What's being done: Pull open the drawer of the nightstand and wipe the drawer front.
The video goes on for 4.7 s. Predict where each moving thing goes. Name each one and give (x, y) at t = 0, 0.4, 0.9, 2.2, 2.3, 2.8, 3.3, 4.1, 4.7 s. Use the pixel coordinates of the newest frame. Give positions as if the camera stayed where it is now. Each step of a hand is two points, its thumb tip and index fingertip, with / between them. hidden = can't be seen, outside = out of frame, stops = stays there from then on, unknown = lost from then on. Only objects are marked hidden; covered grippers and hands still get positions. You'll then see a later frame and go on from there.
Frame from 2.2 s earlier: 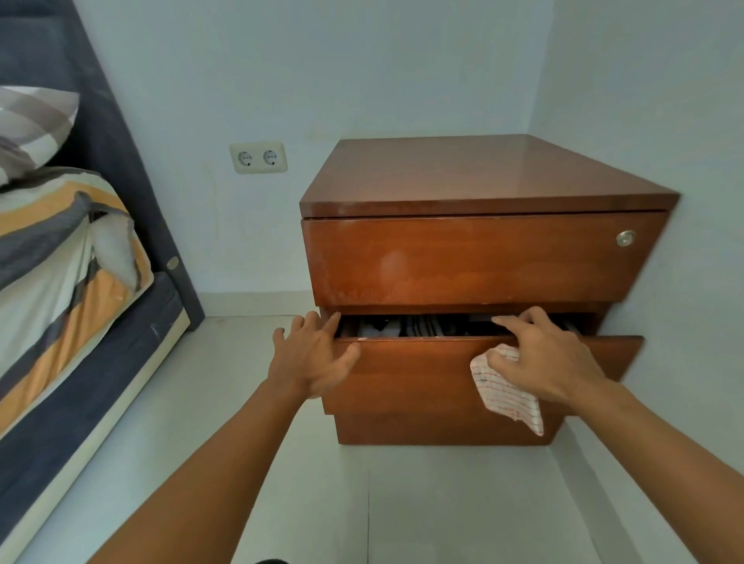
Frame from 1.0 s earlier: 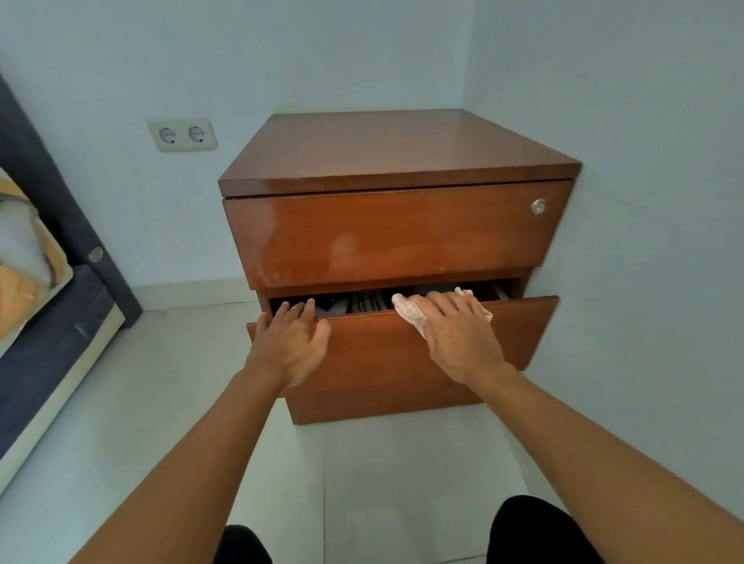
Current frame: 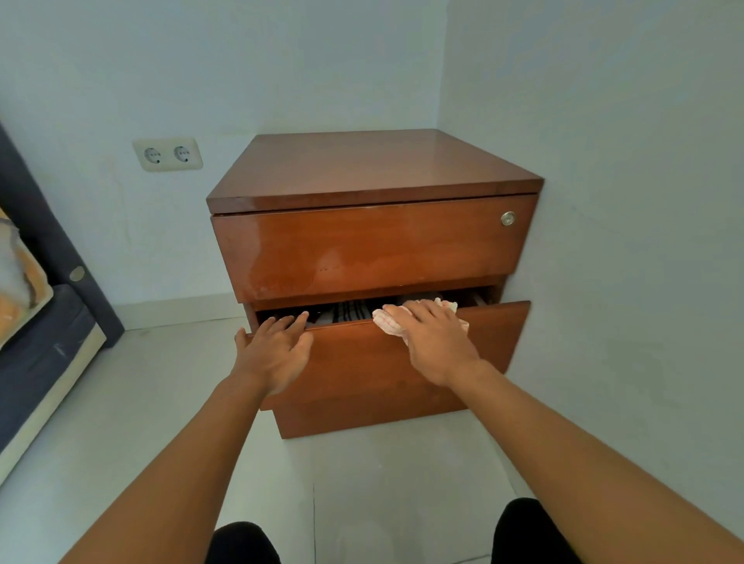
red and white checked rag: (416, 317) (480, 309) (488, 293) (403, 356) (402, 355) (342, 333) (463, 325) (462, 312) (379, 334)
wooden middle drawer: (384, 357) (384, 357) (384, 357) (380, 332) stops
left hand: (306, 325)/(304, 306) (307, 328)/(303, 307) (305, 335)/(300, 311) (298, 365)/(280, 323) (297, 365)/(279, 325) (289, 353)/(271, 310) (299, 355)/(270, 309) stops
right hand: (413, 332)/(388, 303) (495, 323)/(483, 299) (499, 311)/(494, 287) (400, 362)/(403, 312) (399, 361)/(402, 312) (340, 351)/(326, 316) (458, 335)/(476, 309) (469, 331)/(447, 293) (399, 358)/(361, 327)

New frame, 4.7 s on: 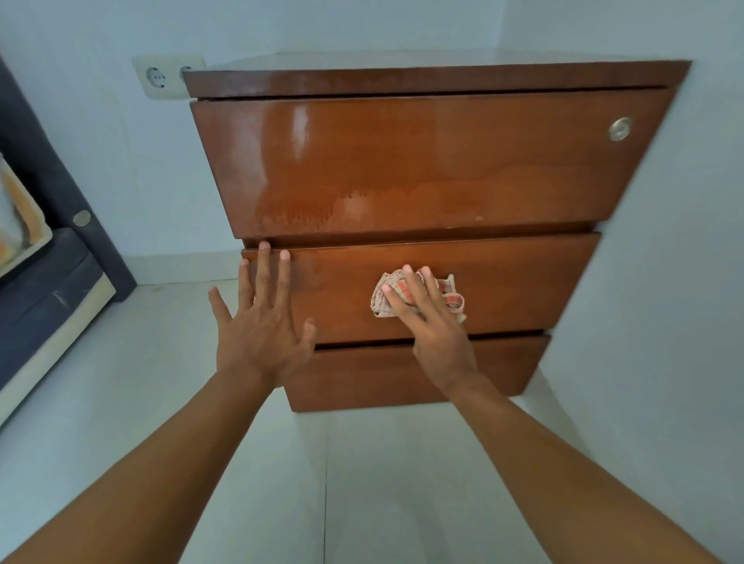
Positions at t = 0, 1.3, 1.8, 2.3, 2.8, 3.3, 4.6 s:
red and white checked rag: (416, 295) (428, 388) (444, 391) (351, 371) (408, 365) (509, 359) (366, 376)
wooden bottom drawer: (409, 373) (407, 377) (412, 394) stops
left hand: (315, 313)/(281, 252) (321, 381)/(295, 348) (308, 385)/(295, 360) (290, 395)/(291, 382) (316, 388)/(307, 364) (341, 397)/(332, 351) (300, 401)/(289, 358)
right hand: (441, 327)/(394, 284) (418, 374)/(428, 338) (417, 378)/(423, 343) (307, 397)/(300, 366) (390, 387)/(376, 360) (499, 379)/(482, 354) (336, 401)/(340, 362)

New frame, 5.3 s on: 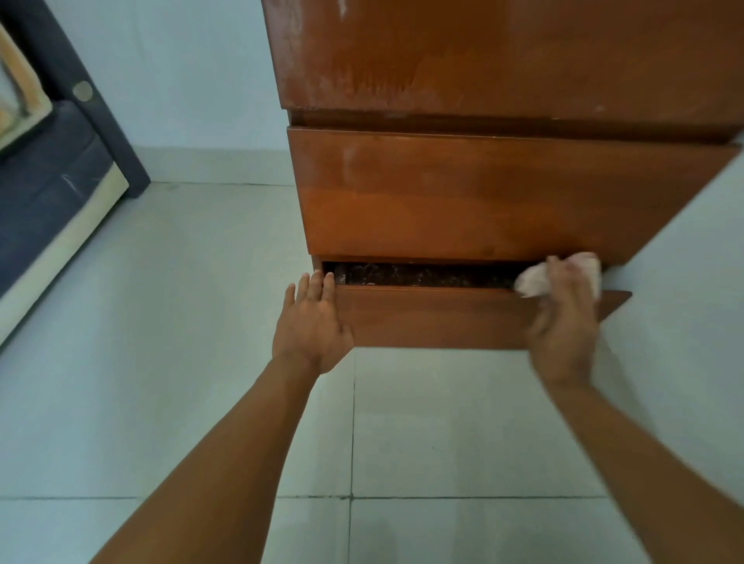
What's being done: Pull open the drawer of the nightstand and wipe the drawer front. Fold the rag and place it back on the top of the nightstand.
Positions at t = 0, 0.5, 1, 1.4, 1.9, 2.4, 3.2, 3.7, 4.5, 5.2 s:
red and white checked rag: (558, 277) (456, 301) (583, 309) (392, 310) (557, 319) (528, 331) (476, 358) (474, 336) hidden hidden
wooden bottom drawer: (460, 319) (460, 319) (460, 319) (460, 319) (460, 319) (460, 319) (457, 309) (459, 291) stops
left hand: (344, 312)/(328, 271) (352, 311)/(327, 280) (357, 320)/(330, 274) (360, 319)/(330, 276) (368, 318)/(330, 276) (372, 344)/(360, 305) (377, 327)/(356, 284) (437, 330)/(423, 286) unknown
right hand: (556, 298)/(555, 264) (416, 330)/(432, 296) (557, 320)/(587, 293) (381, 340)/(365, 308) (534, 346)/(551, 304) (540, 344)/(548, 307) (476, 333)/(497, 292) (499, 285)/(481, 289) unknown

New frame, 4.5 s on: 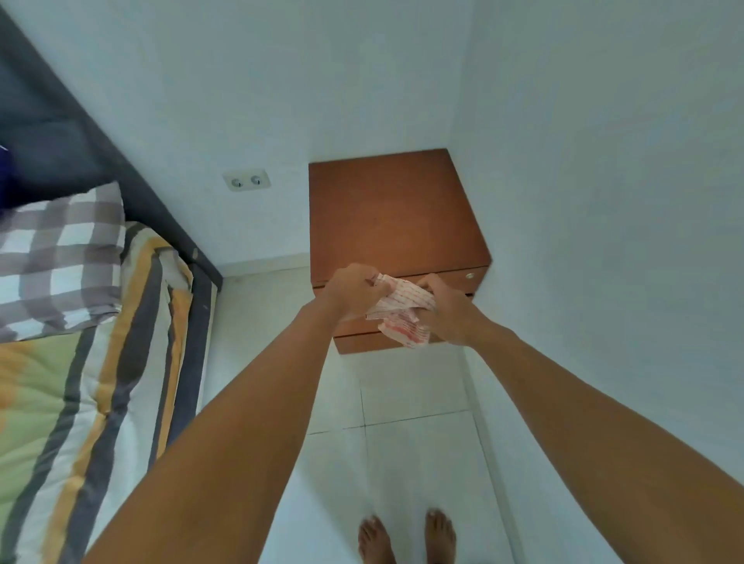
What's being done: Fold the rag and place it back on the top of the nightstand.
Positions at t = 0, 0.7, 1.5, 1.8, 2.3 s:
red and white checked rag: (400, 309) (433, 235) (436, 169) (447, 186) (457, 223)
left hand: (389, 284)/(375, 298) (429, 205)/(421, 216) (428, 156)/(415, 152) (429, 187)/(430, 170) (446, 210)/(445, 213)
right hand: (412, 308)/(414, 295) (455, 248)/(441, 234) (459, 140)/(435, 129) (464, 182)/(450, 170) (473, 209)/(468, 207)

